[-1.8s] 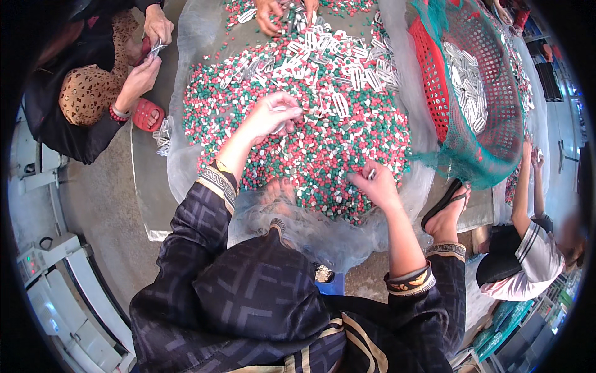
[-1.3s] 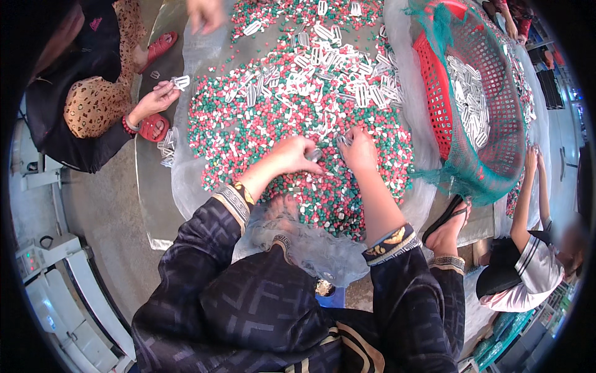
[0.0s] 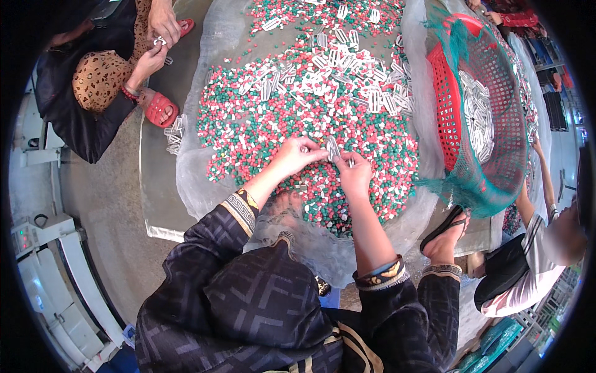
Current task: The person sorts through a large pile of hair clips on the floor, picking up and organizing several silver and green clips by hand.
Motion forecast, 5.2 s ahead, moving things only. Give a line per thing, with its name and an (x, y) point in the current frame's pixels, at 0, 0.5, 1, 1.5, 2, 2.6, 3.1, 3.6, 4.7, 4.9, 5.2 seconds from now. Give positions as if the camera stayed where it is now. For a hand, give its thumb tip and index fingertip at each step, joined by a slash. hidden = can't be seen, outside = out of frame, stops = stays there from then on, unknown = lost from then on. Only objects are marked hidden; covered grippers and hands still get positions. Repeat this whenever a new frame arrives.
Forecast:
bunch of silver clips: (350, 162) (346, 183) (343, 201) (335, 188) (352, 207) (385, 198) (344, 197) hidden (368, 198) (383, 199) (386, 198)
small bunch of silver clips: hidden hidden hidden hidden (291, 188) hidden hidden hidden (323, 157) (330, 156) (338, 177)
left hand: (323, 153)/(318, 150) (330, 189)/(326, 189) (326, 209)/(323, 206) (319, 190)/(315, 195) (293, 163)/(307, 174) (342, 157)/(356, 142) (344, 158)/(354, 159) (342, 198)/(340, 194) (313, 160)/(317, 155) (318, 153)/(325, 148) (340, 184)/(339, 168)
right hand: (334, 159)/(340, 161) (334, 181)/(335, 175) (336, 201)/(340, 197) (336, 184)/(330, 186) (351, 212)/(346, 197) (380, 199)/(382, 193) (326, 208)/(333, 190) (392, 195)/(405, 181) (364, 206)/(373, 196) (374, 205)/(385, 197) (377, 201)/(385, 195)

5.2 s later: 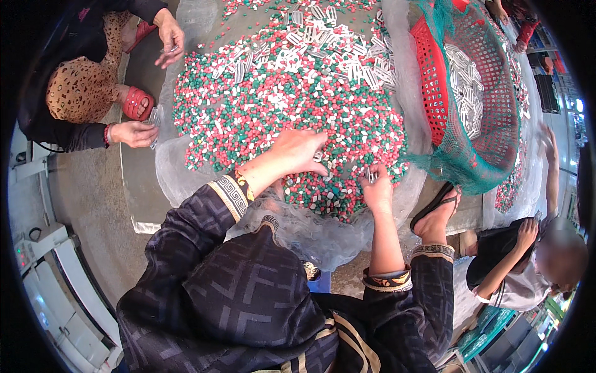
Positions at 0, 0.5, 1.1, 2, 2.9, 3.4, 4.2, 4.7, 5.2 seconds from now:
bunch of silver clips: (372, 175) (372, 177) (349, 192) (339, 171) (340, 167) (370, 160) (512, 135) hidden hidden
small bunch of silver clips: (319, 156) (312, 131) (314, 140) hidden hidden hidden hidden hidden hidden
interlocked silver clips: hidden hidden hidden hidden hidden hidden hidden (510, 114) (361, 165)
left hand: (321, 163)/(319, 146) (305, 129)/(312, 122) (311, 142)/(310, 134) (340, 180)/(336, 163) (335, 164)/(335, 146) (355, 158)/(366, 131) (324, 170)/(328, 156) (338, 172)/(340, 162) (287, 119)/(287, 114)
right hand: (363, 179)/(371, 172) (359, 175)/(366, 174) (350, 169)/(348, 168) (367, 159)/(339, 147) (359, 152)/(334, 146) (391, 144)/(371, 132) (524, 118)/(519, 119) (509, 112)/(502, 114) (355, 170)/(357, 163)

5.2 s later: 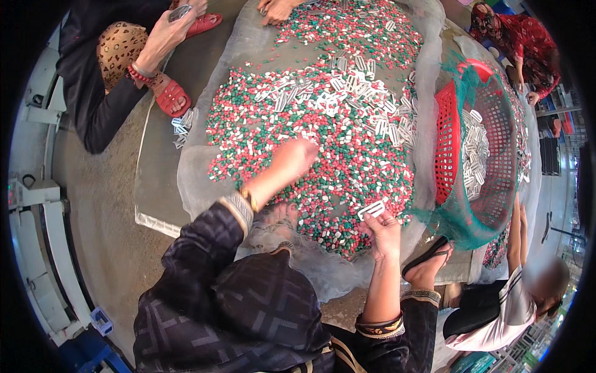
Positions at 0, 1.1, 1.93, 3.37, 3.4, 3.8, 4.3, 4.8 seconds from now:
interlocked silver clips: (372, 211) (353, 206) (351, 207) (379, 220) (393, 217) (490, 196) hidden hidden
left hand: (314, 157)/(313, 152) (336, 211)/(339, 203) (333, 210)/(336, 202) (348, 102)/(340, 87) (340, 83)/(329, 66) (362, 174)/(367, 151) (325, 144)/(324, 130) (323, 167)/(324, 156)
right hand: (366, 214)/(368, 208) (361, 201)/(359, 207) (357, 200)/(355, 207) (398, 209)/(391, 205) (405, 209)/(398, 205) (506, 186)/(497, 187) (374, 215)/(384, 203) (380, 216)/(389, 213)

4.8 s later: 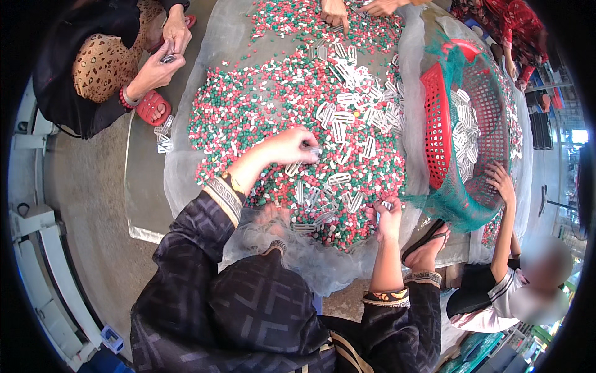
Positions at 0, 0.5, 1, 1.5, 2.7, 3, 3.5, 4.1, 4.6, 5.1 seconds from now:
handful of silver clips: (386, 206) (373, 207) (368, 199) (357, 182) (351, 198) (356, 204) (359, 205) (344, 162) (348, 205) (339, 203)
left hand: (313, 160)/(313, 149) (342, 157)/(338, 149) (310, 144)/(317, 131) (288, 147)/(279, 141) (299, 199)/(300, 188) (302, 231)/(309, 223) (319, 151)/(336, 146) (304, 201)/(318, 190) (328, 186)/(327, 177) (326, 194)/(338, 164)
right hand: (375, 206)/(384, 201) (363, 206)/(368, 207) (360, 202)/(372, 191) (350, 184)/(358, 172) (337, 195)/(341, 192) (347, 208)/(360, 197) (351, 207)/(357, 200) (342, 168)/(351, 157) (355, 201)/(356, 178) (365, 192)/(345, 180)

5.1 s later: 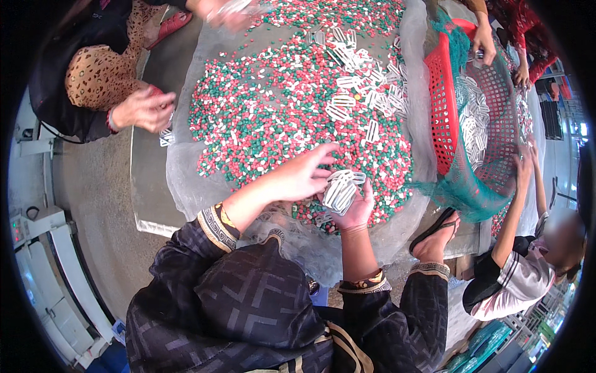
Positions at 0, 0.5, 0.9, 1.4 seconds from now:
handful of silver clips: (342, 190) (498, 130) hidden hidden
silver slotted clip: hidden hidden (313, 163) (357, 171)
few silver clips: hidden hidden (349, 189) (365, 187)
left hand: (326, 181)/(338, 150) (331, 185)/(329, 179) (309, 151)/(304, 147) (337, 187)/(332, 174)
right hand: (369, 179)/(347, 166) (533, 181)/(527, 175) (345, 194)/(356, 190) (356, 190)/(369, 180)

